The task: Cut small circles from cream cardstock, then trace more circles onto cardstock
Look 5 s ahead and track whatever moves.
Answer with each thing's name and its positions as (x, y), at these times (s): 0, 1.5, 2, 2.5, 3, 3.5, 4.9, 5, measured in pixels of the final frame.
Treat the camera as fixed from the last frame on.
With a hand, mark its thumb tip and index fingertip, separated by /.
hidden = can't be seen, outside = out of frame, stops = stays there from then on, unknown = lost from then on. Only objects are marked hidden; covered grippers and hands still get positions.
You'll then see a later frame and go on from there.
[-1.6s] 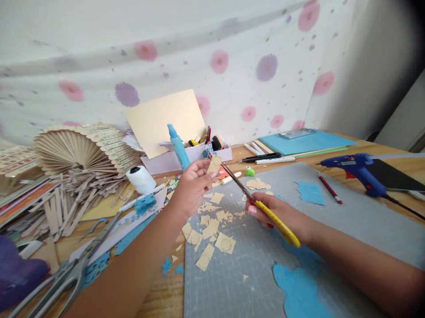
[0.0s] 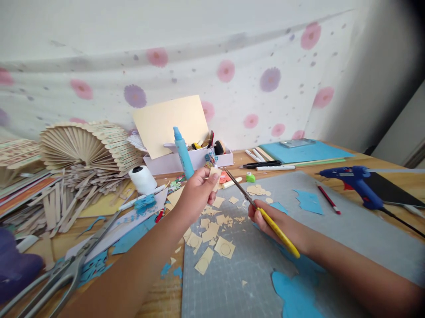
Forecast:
scissors with yellow and red handles: (256, 207) (253, 213) (256, 207) (264, 204) (272, 192) (254, 226) (261, 246) (261, 244)
small cream cardstock piece: (214, 174) (222, 184) (219, 187) hidden hidden hidden hidden hidden
small cream cardstock piece: (204, 261) (204, 261) (204, 261) (204, 261) (204, 261) (207, 260) (217, 225) (217, 224)
left hand: (221, 173)/(217, 180) (228, 190)/(221, 198) (223, 192)/(214, 201) (214, 200)/(204, 209) (212, 199)/(203, 193) (203, 283)/(216, 252) (223, 227)/(212, 232) (224, 227)/(213, 233)
right hand: (245, 217)/(256, 222) (242, 223)/(255, 228) (247, 221)/(254, 221) (262, 202)/(252, 221) (264, 191)/(260, 203) (244, 237)/(257, 229) (252, 258)/(255, 251) (252, 257)/(255, 251)

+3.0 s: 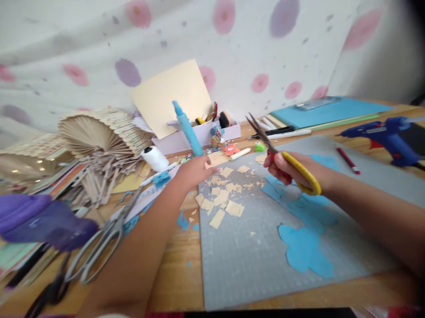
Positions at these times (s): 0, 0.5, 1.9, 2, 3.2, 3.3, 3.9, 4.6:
scissors with yellow and red handles: (279, 156) (260, 190) (266, 205) (266, 204) (270, 207) (270, 206) (269, 209) (267, 210)
small cream cardstock piece: (217, 218) (218, 219) (223, 190) (223, 189) (220, 191) (219, 191) (218, 197) (218, 190)
left hand: (219, 170)/(210, 166) (216, 235)/(226, 213) (228, 190)/(219, 196) (229, 191)/(220, 196) (229, 192)/(218, 196) (228, 192)/(218, 197) (226, 195)/(216, 199) (225, 198)/(214, 201)
right hand: (270, 155)/(267, 168) (250, 199)/(264, 192) (258, 215)/(261, 210) (257, 215)/(261, 211) (269, 221)/(273, 220) (270, 222)/(273, 221) (269, 221)/(268, 223) (273, 224)/(273, 229)

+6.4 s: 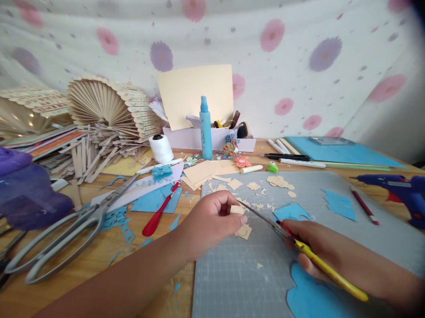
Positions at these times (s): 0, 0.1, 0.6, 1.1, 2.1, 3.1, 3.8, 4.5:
scissors with yellow and red handles: hidden (293, 242) (292, 233) (289, 235) (289, 236) (291, 238) (286, 237) (287, 239)
small cream cardstock piece: (237, 210) (238, 211) (236, 210) (227, 188) (239, 200) (242, 202) (235, 200) (237, 204)
left hand: (248, 220)/(238, 215) (249, 220)/(238, 217) (249, 215)/(232, 217) (234, 187)/(236, 194) (241, 196)/(234, 202) (245, 202)/(236, 207) (242, 202)/(236, 205) (245, 208)/(239, 214)

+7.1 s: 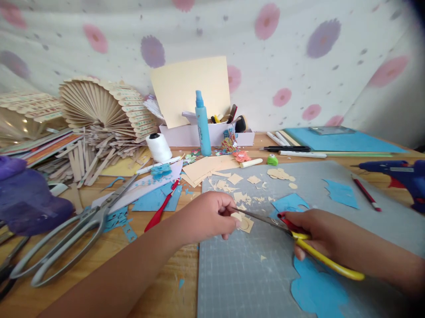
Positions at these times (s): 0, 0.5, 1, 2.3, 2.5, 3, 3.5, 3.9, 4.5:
scissors with yellow and red handles: (291, 232) (307, 201) (336, 168) (305, 184) (306, 182) (320, 177) (352, 171) (335, 192) (290, 210)
small cream cardstock piece: (236, 216) (230, 206) (265, 183) hidden hidden hidden hidden hidden hidden
small cream cardstock piece: hidden hidden hidden (225, 206) (225, 206) (225, 206) (225, 206) (238, 182) (237, 193)
left hand: (239, 226)/(234, 224) (234, 208)/(232, 209) (267, 180)/(263, 185) (254, 179)/(256, 176) (255, 176)/(254, 177) (245, 168)/(246, 175) (231, 199)/(226, 202) (250, 188)/(235, 189) (249, 192)/(234, 183)
right hand: (288, 248)/(292, 248) (304, 214)/(309, 222) (318, 171)/(317, 181) (292, 186)/(299, 195) (292, 187)/(301, 195) (301, 177)/(304, 187) (329, 166)/(320, 177) (313, 205)/(311, 196) (284, 220)/(293, 213)

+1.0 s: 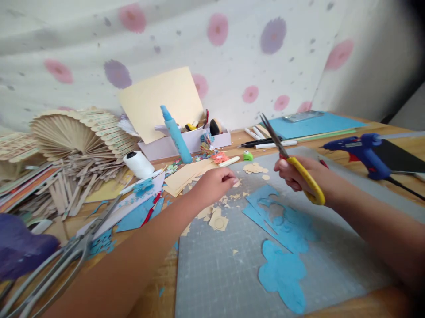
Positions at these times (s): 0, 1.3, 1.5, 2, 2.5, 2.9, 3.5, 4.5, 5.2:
scissors with yellow and red handles: (288, 159) (270, 177) (270, 175) (279, 169) (296, 161) (281, 183) (259, 204) (260, 218) (261, 218)
small cream cardstock piece: hidden (206, 211) (206, 211) (206, 211) (205, 210) (211, 187) (211, 197) (218, 206) (218, 207)
left hand: (236, 180)/(235, 185) (232, 179)/(234, 175) (232, 176)/(232, 177) (219, 171)/(222, 177) (205, 204)/(202, 207) (215, 192)/(201, 196) (212, 197)/(202, 189) (221, 207)/(209, 209) (218, 205)/(207, 212)
right hand: (273, 165)/(278, 173) (258, 182)/(268, 188) (257, 182)/(269, 188) (262, 172)/(269, 180) (277, 160)/(277, 170) (263, 198)/(267, 190) (256, 214)/(261, 206) (254, 230)/(261, 224) (259, 234)/(260, 233)

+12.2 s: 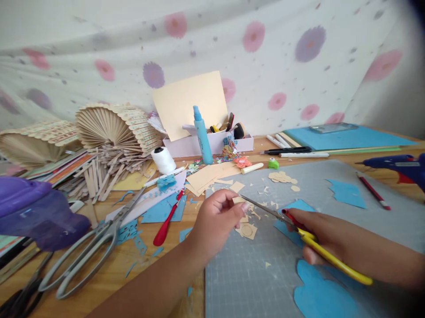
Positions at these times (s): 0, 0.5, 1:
left hand: (250, 205)/(243, 207) (252, 212)/(242, 221) (250, 209)/(242, 215)

